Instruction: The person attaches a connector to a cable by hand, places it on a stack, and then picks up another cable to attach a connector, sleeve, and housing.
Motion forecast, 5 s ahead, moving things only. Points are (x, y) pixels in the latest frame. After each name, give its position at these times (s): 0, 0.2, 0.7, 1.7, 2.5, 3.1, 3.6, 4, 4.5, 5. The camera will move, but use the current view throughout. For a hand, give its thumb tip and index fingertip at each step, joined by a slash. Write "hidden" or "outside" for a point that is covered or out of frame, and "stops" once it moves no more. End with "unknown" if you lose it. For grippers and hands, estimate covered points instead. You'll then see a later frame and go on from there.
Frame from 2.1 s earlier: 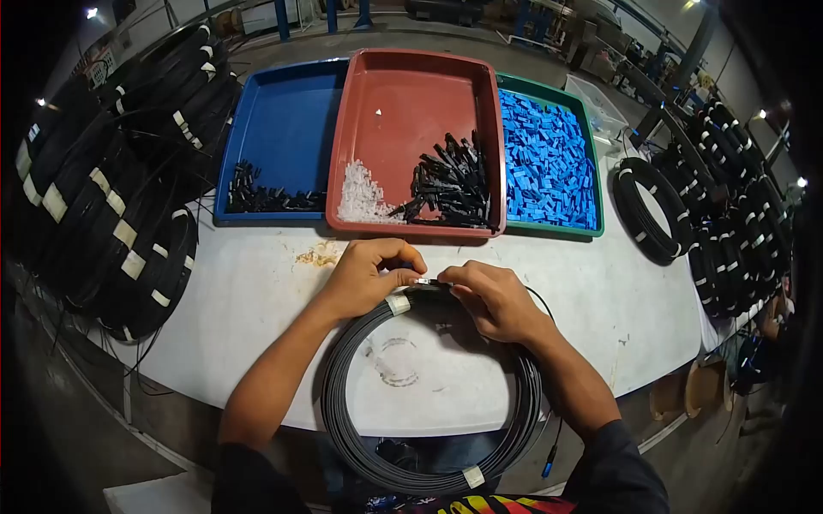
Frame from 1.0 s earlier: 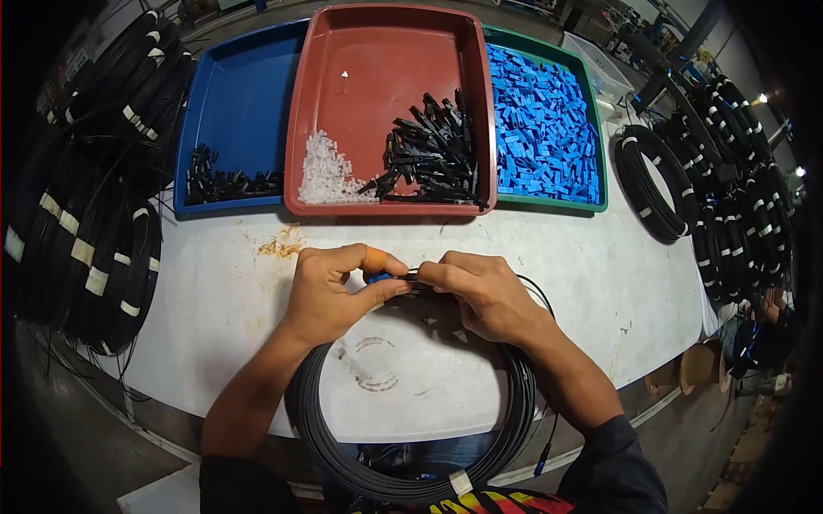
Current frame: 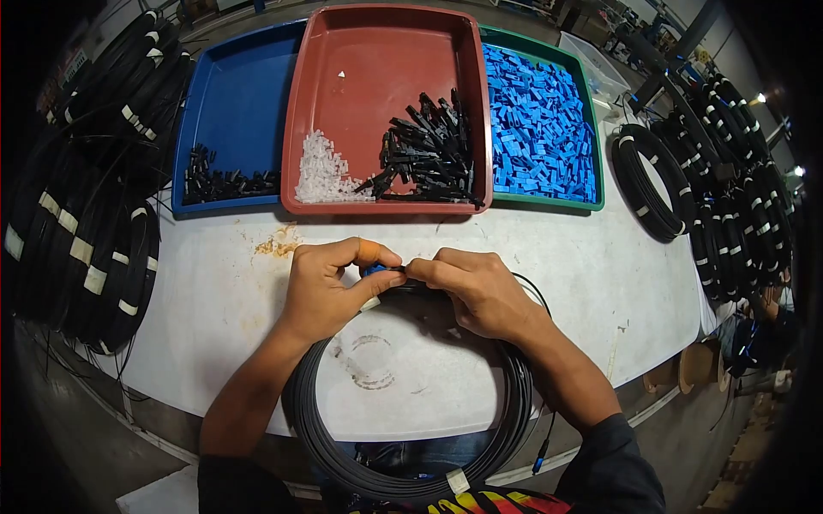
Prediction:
blue connector housing: (375, 270) (379, 266) (366, 265) (374, 267) (370, 266) (376, 275) (381, 278) (401, 270) (392, 284) (394, 296)
left hand: (397, 280)/(393, 261) (400, 276)/(388, 242) (384, 274)/(378, 259) (388, 277)/(369, 260) (391, 281)/(360, 257) (400, 292)/(367, 271) (403, 289)/(376, 274) (406, 293)/(400, 271) (397, 293)/(377, 242) (401, 309)/(382, 260)
right hand: (445, 296)/(403, 265) (444, 294)/(405, 266) (437, 272)/(439, 251) (437, 268)/(438, 255) (442, 279)/(447, 265) (438, 278)/(444, 266) (434, 283)/(438, 270) (431, 276)/(444, 260) (436, 282)/(439, 269) (456, 305)/(447, 293)

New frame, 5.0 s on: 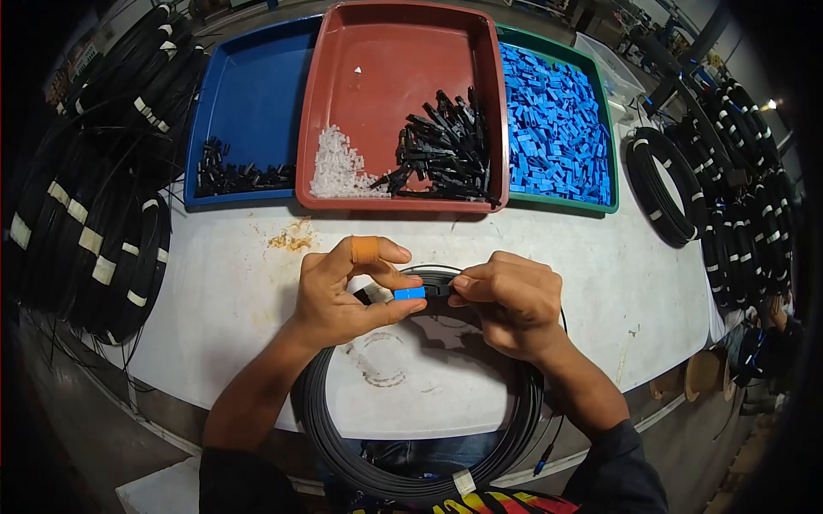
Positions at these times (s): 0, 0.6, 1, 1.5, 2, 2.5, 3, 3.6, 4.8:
left hand: (416, 307)/(398, 256) (422, 300)/(415, 257) (422, 294)/(407, 253) (421, 295)/(415, 283) (424, 300)/(421, 291) (425, 309)/(422, 301) (426, 308)/(421, 294) (422, 308)/(421, 306) (418, 299)/(421, 292)
right hand: (470, 303)/(463, 291) (466, 299)/(459, 285) (458, 296)/(452, 284) (452, 292)/(452, 283) (444, 300)/(447, 291) (454, 303)/(450, 297) (455, 301)/(450, 301) (456, 312)/(452, 305) (454, 298)/(449, 298)

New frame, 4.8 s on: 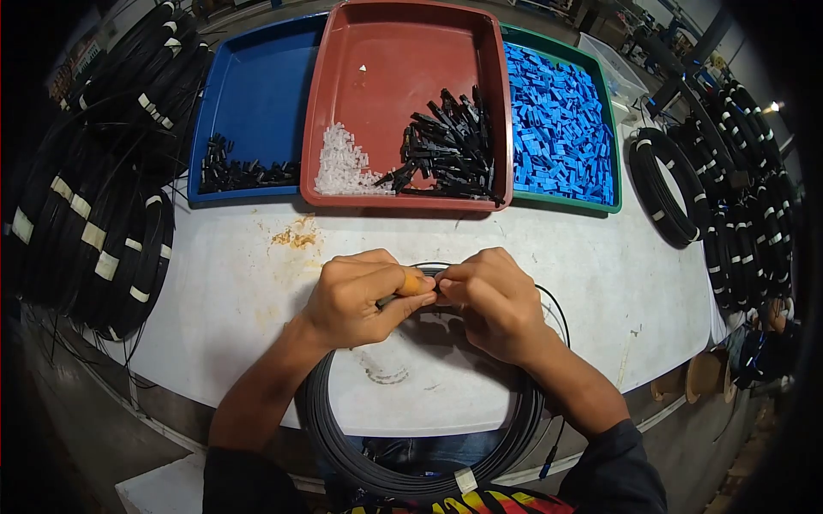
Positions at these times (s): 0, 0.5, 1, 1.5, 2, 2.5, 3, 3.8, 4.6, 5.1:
left hand: (422, 296)/(425, 289) (426, 300)/(420, 291) (420, 296)/(420, 286) (427, 299)/(426, 286) (426, 294)/(427, 280) (434, 310)/(433, 300) (429, 299)/(428, 286) (433, 306)/(429, 301) (431, 294)/(428, 282) (430, 297)/(430, 277)

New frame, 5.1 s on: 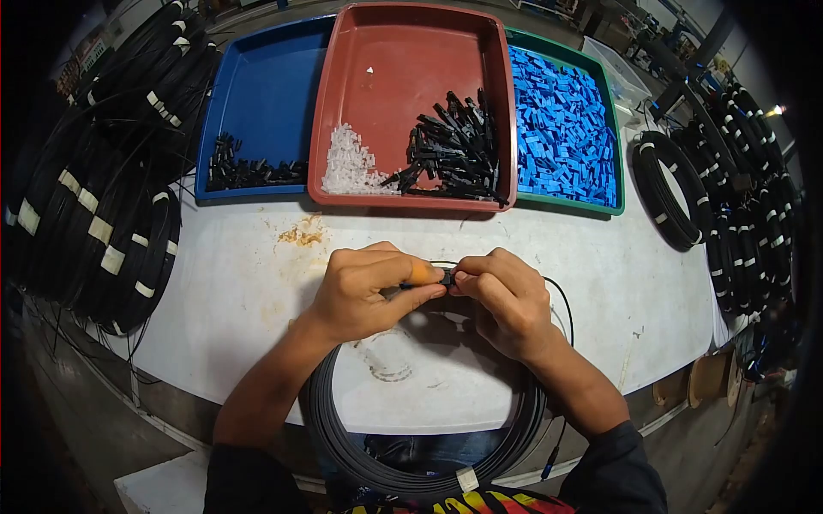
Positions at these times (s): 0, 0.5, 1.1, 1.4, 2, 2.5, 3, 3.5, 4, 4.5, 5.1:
left hand: (435, 294)/(435, 274) (433, 293)/(425, 291) (444, 294)/(437, 289) (436, 292)/(432, 285) (433, 293)/(424, 286) (429, 301)/(437, 296) (440, 285)/(432, 284) (432, 296)/(416, 305) (437, 300)/(436, 299) (440, 290)/(430, 284) (446, 299)/(439, 294)

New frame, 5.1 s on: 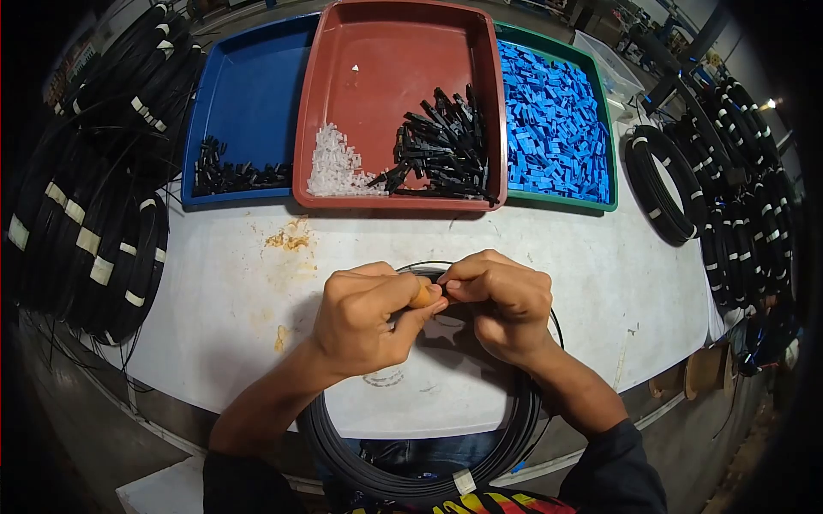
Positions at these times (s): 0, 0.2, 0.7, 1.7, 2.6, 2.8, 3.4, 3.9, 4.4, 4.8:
blue connector housing: hidden hidden hidden (412, 286) (404, 292) hidden hidden hidden (401, 298) (403, 290)
left hand: (435, 304)/(428, 299) (424, 296)/(416, 305) (431, 291)/(422, 283) (433, 292)/(427, 279) (429, 294)/(425, 284) (433, 291)/(432, 290) (424, 307)/(420, 312) (423, 300)/(420, 288) (429, 303)/(427, 299) (428, 302)/(429, 296)

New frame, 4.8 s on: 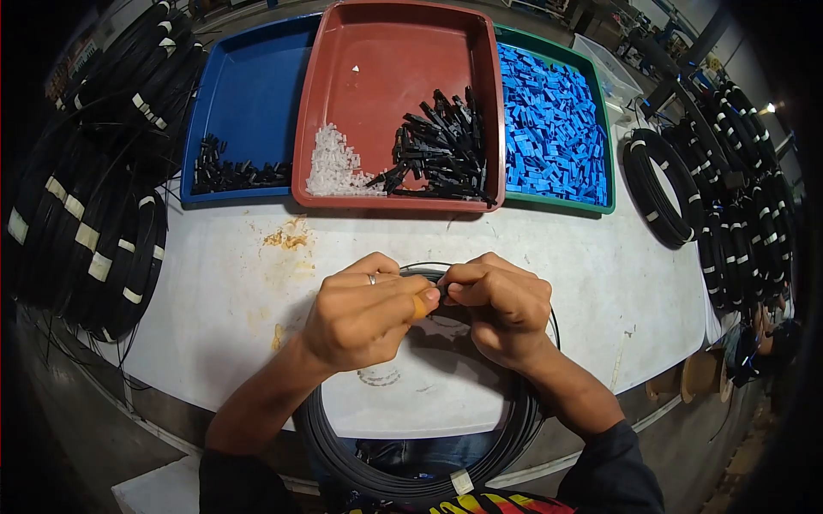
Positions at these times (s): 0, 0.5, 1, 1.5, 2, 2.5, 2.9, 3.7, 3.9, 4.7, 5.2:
coiled black cable with white tape: (417, 388) (420, 393) (423, 393) (419, 389) (413, 390) (344, 430) (391, 476) (419, 388) (426, 372) (431, 387) (432, 389)
blue connector housing: (401, 289) (404, 278) (402, 277) (336, 265) (334, 262) (270, 172) (652, 502) (562, 392) hidden hidden hidden
left hand: (425, 301)/(427, 295) (418, 286)/(419, 265) (412, 281)/(420, 239) (342, 278)/(343, 256) (295, 465)/(262, 435) outside/(216, 459) outside (424, 506)/(447, 508) (367, 432)/(371, 426) (296, 386)/(298, 355) (337, 421)/(295, 361)
right hand: (461, 307)/(458, 296) (454, 277)/(463, 264) (445, 285)/(465, 237) (429, 317)/(433, 238) (445, 306)/(423, 256) (434, 294)/(449, 204) (423, 277)/(434, 194) (547, 306)/(541, 277) (540, 309)/(542, 285) (552, 362)/(549, 346) (502, 413)/(555, 366)

